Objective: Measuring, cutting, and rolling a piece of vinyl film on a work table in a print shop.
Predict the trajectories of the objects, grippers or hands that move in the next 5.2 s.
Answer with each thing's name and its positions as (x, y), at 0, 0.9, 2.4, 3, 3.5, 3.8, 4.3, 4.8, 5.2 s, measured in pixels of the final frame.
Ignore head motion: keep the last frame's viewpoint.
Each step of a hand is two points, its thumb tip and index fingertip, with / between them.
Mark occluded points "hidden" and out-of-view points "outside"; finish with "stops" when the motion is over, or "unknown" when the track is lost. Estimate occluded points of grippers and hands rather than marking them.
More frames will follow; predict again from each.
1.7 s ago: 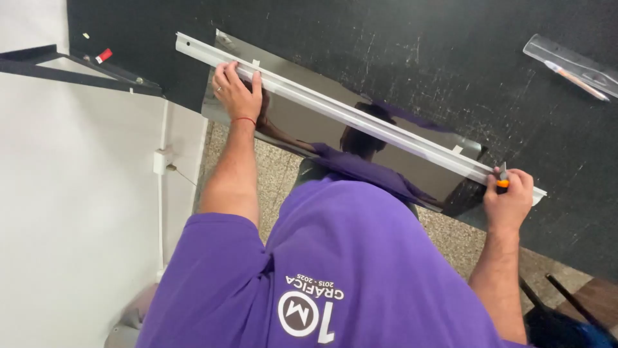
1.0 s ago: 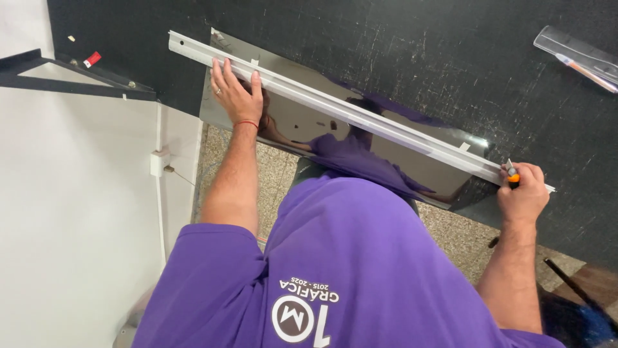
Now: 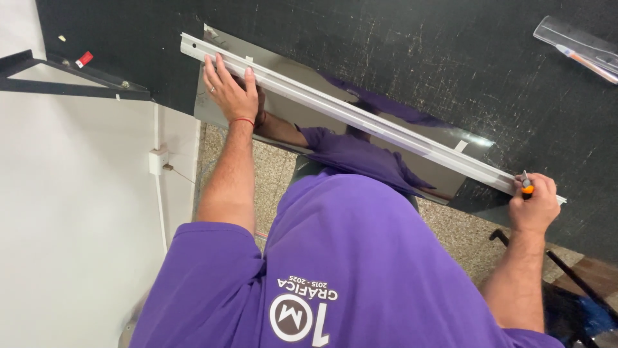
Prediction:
long metal straightedge: (371, 122) (371, 124) (361, 115) (367, 120) (351, 118) (325, 108) (309, 98) (317, 108) (325, 109)
orange and black utility knife: (527, 189) (527, 193) (505, 178) (512, 174) (416, 114) (266, 63) (223, 50) (231, 55) (270, 72)
left hand: (248, 69)/(218, 53) (250, 70)/(222, 55) (278, 100)/(225, 55) (288, 92)/(222, 56) (317, 98)/(260, 77) (316, 105)/(256, 71) (320, 102)/(257, 74) (316, 102)/(255, 71) (315, 102)/(260, 66)
right hand: (520, 180)/(522, 176) (520, 185)/(519, 181) (507, 180)/(502, 169) (492, 171)/(511, 167) (409, 123)/(414, 119) (278, 72)/(258, 54) (235, 53)/(213, 37) (243, 59)/(225, 42) (280, 80)/(266, 62)

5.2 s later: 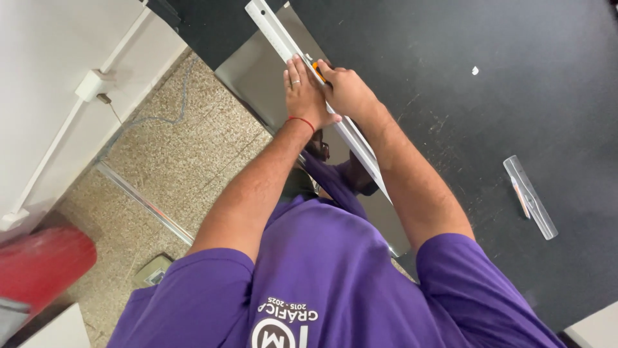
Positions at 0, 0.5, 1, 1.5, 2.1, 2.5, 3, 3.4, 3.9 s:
long metal straightedge: (348, 130) (356, 135) (369, 150) (379, 164) (386, 176) (386, 178) (396, 191) (405, 201) (407, 202)
orange and black utility knife: (320, 72) (369, 139) (396, 168) (402, 168) (389, 150) (382, 149) (407, 188) (448, 243) (486, 232)
left hand: (340, 120)/(312, 60) (345, 122)/(306, 59) (344, 119)/(306, 59) (382, 175)/(372, 165) (403, 186)/(382, 163) (408, 208)/(376, 158) stops
right hand: (326, 84)/(320, 61) (381, 156)/(373, 134) (393, 191)/(406, 165) (395, 191)/(416, 164) (395, 172)/(397, 150) (388, 171)/(385, 150) (424, 213)/(417, 191) (461, 266)/(457, 245) (488, 252)/(501, 238)

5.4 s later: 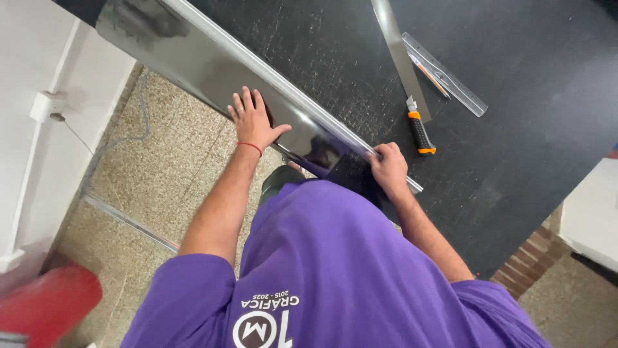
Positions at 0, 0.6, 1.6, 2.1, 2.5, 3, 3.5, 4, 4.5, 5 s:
long metal straightedge: (285, 89) (425, 77) (464, 94) (457, 109) stops
dark glossy vinyl sheet: (237, 82) (250, 66) (247, 44) (229, 38) (228, 34) (226, 35) (227, 33) (226, 31) (227, 33) (237, 33)
small white tape piece: (340, 128) (340, 128) (340, 128) (360, 72) (359, 79) (358, 77) (359, 77) (360, 77) (320, 44) (274, 53)
left hand: (289, 132)/(255, 92) (312, 107)/(283, 60) (314, 78)/(298, 25) (287, 99)/(278, 45) (285, 100)/(277, 45) (286, 101)/(278, 47) (284, 101)/(278, 47) (284, 101)/(278, 47) (286, 103)/(276, 47) (244, 50)/(239, 20)
right hand: (367, 155)/(373, 152) (465, 179)/(466, 183) (478, 195)/(485, 191) (355, 72)/(358, 67) (356, 76)/(359, 76) (354, 77)/(358, 77) (356, 75)/(361, 77) (359, 75)/(362, 77) (321, 38)/(319, 40) (271, 48)/(280, 40)

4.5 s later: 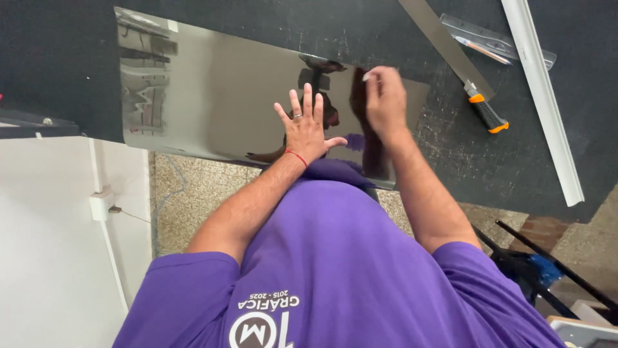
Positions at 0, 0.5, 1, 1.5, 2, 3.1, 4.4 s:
dark glossy vinyl sheet: (266, 102) (279, 103) (275, 106) stops
small white tape piece: (367, 76) (315, 99) (249, 97) (244, 92) (243, 90) (244, 89) hidden
small white tape piece: (173, 26) (173, 26) (173, 26) (177, 27) (179, 26) outside (113, 56)
left hand: (346, 143)/(318, 94) (288, 112)/(273, 85) (257, 101)/(257, 81) (191, 32)/(186, 40) (182, 24)/(182, 38) outside/(163, 4) (111, 50)/(107, 47)
right hand: (373, 76)/(369, 77) (317, 101)/(321, 87) (244, 96)/(251, 62) (240, 89)/(251, 60) (241, 88)/(251, 59) (243, 86)/(249, 60) (246, 88)/(253, 61)

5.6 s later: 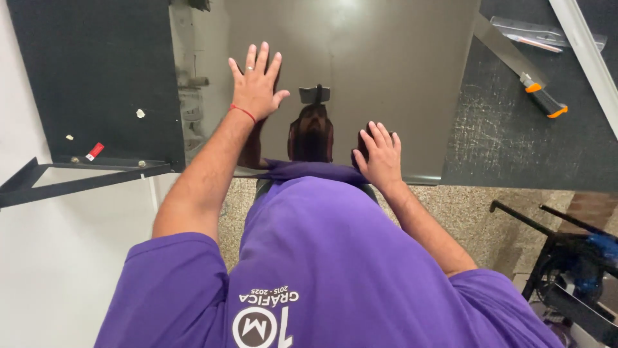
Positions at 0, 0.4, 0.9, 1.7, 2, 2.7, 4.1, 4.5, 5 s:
dark glossy vinyl sheet: (323, 77) (321, 84) (317, 88) (319, 85) (329, 89) (333, 60) stops
left hand: (287, 95)/(278, 55) (304, 122)/(295, 94) (301, 132)/(288, 100) (355, 164)/(365, 145) (273, 161)/(269, 152) (201, 157)/(196, 155) (191, 153)/(193, 161) (197, 150)/(196, 152) (139, 116)/(140, 119)
right hand: (355, 151)/(362, 133) (362, 114)/(369, 88) (404, 99)/(412, 75) (412, 169)/(413, 158) (398, 161)/(399, 152) (301, 156)/(299, 127) stops

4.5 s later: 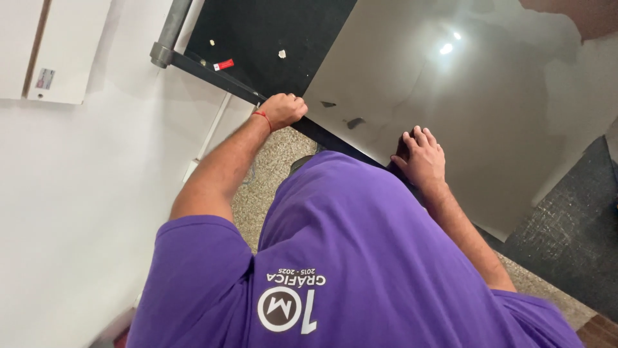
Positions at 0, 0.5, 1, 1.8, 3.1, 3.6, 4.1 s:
red and white label: (224, 65) (224, 65) (224, 65) (227, 66) (268, 126) (431, 324) outside
left hand: (300, 107)/(299, 108) (280, 53)/(280, 56) (284, 48)/(284, 52) (225, 75)/(224, 73) (262, 123)/(262, 123) (413, 339)/(421, 344) outside
right hand: (393, 160)/(404, 135) (392, 158)/(406, 134) (391, 156)/(404, 132) (381, 144)/(387, 131) (335, 152)/(337, 130) (435, 322)/(431, 336) outside

